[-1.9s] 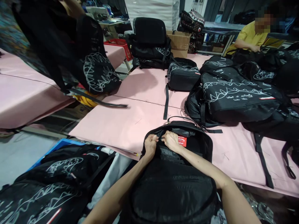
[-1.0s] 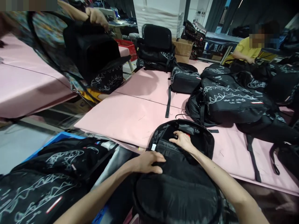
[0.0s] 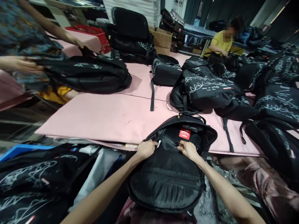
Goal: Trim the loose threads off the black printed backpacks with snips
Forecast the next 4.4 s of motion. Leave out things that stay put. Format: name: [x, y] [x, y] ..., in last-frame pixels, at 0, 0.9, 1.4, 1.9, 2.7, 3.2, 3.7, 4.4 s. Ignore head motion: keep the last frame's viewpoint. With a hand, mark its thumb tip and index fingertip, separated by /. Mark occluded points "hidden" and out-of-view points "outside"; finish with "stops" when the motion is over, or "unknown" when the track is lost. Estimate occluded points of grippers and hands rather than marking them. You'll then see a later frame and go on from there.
black backpack with white scribble print: [172, 165] [175, 164] [170, 162] [180, 166] [191, 173] [177, 158] [173, 170] [173, 168]
small black thread snips: [179, 145] hidden hidden hidden [223, 170] [219, 164] [158, 206] [159, 198]
left hand: [153, 146]/[159, 144] [162, 150]/[168, 152] [159, 151]/[165, 149] [203, 148]/[205, 144] [209, 111]/[203, 111] unknown
right hand: [178, 147]/[179, 147] [193, 143]/[194, 135] [219, 134]/[212, 133] [211, 159]/[210, 158] [217, 166]/[215, 170] [214, 162]/[211, 166] [157, 207]/[148, 204] [160, 200]/[149, 198]

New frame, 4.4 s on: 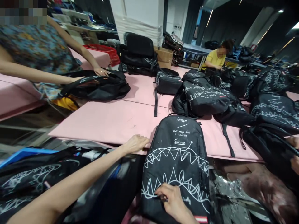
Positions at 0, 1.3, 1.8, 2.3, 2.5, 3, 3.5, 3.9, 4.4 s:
black backpack with white scribble print: [177, 168] hidden hidden [157, 141] [156, 187] [164, 192] [164, 185] [161, 177] [160, 180]
small black thread snips: [164, 197] hidden hidden hidden [175, 204] [173, 211] [170, 217] [169, 211] [173, 206]

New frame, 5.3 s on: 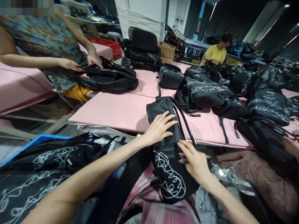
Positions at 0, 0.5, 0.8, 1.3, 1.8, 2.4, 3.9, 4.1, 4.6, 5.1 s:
black backpack with white scribble print: [168, 149] [173, 148] [175, 145] [175, 142] [176, 143] [176, 144] [174, 138] stops
small black thread snips: [183, 158] [179, 155] [192, 165] [190, 166] [192, 159] hidden [190, 191] [197, 184] [196, 186] [196, 187]
left hand: [172, 133]/[178, 123] [175, 138]/[187, 125] [178, 135]/[185, 128] [176, 149]/[173, 147] [169, 145]/[168, 148] [168, 146]/[165, 152] [177, 173]/[176, 178] [179, 172]/[178, 174] [185, 173]/[184, 174] [184, 170]/[182, 174]
right hand: [188, 156]/[177, 147] [182, 154]/[177, 154] [190, 163]/[182, 161] [195, 161]/[181, 156] [193, 156]/[182, 147] [177, 143]/[173, 142] [190, 172]/[191, 180] [190, 173]/[192, 178] [189, 178]/[192, 179] [191, 178]/[192, 179]

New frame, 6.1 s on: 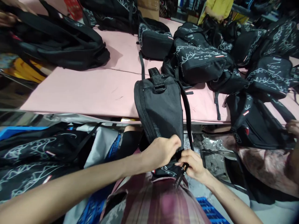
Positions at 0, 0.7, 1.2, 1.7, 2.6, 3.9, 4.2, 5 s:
small black thread snips: [181, 175] [182, 176] [182, 174] [179, 177] [177, 178] [189, 156] [186, 160] [188, 158]
left hand: [178, 147]/[178, 151] [173, 147]/[172, 155] [96, 144]/[107, 138] [169, 167]/[167, 167] [169, 152]/[166, 158] [168, 155]/[167, 160] unknown
right hand: [179, 164]/[179, 164] [181, 164]/[179, 165] [180, 162]/[179, 163] [181, 164]/[176, 162] [174, 160]/[173, 163] [190, 163]/[190, 152] [187, 161]/[187, 159] [187, 158]/[188, 159]

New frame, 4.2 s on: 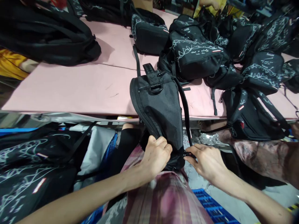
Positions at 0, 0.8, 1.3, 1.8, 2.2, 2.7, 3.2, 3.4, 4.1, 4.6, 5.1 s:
black backpack with white scribble print: [159, 120] [159, 119] [159, 120] [160, 119] [162, 119] [166, 121] [165, 127] [166, 131] [163, 127] [159, 123] [157, 123]
small black thread snips: [186, 154] [188, 152] [189, 151] [191, 149] [192, 147] [182, 168] [180, 160] [178, 144] [190, 135] [190, 118] [167, 88]
right hand: [186, 155]/[187, 153] [187, 152]/[187, 153] [182, 154]/[185, 155] [184, 152]/[185, 155] [193, 151]/[190, 146] [186, 158]/[180, 159] [181, 155]/[177, 155] [179, 142]/[176, 142] [182, 131]/[179, 132] [180, 116]/[180, 118] [165, 88]/[163, 86]

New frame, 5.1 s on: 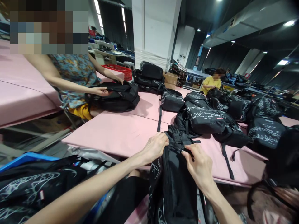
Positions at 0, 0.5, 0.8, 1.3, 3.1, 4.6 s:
black backpack with white scribble print: [174, 179] [172, 177] [171, 179] [172, 178] [190, 150] [179, 163]
small black thread snips: [187, 151] hidden hidden hidden outside [239, 143]
left hand: [168, 142]/[168, 145] [163, 139]/[163, 144] [167, 143]/[169, 142] [165, 141]/[165, 145] [213, 125]/[207, 126] [199, 112]/[201, 108]
right hand: [186, 151]/[184, 149] [176, 148]/[175, 147] [183, 149]/[183, 147] [176, 148]/[175, 147] [242, 220]/[223, 207] [230, 137]/[229, 143]

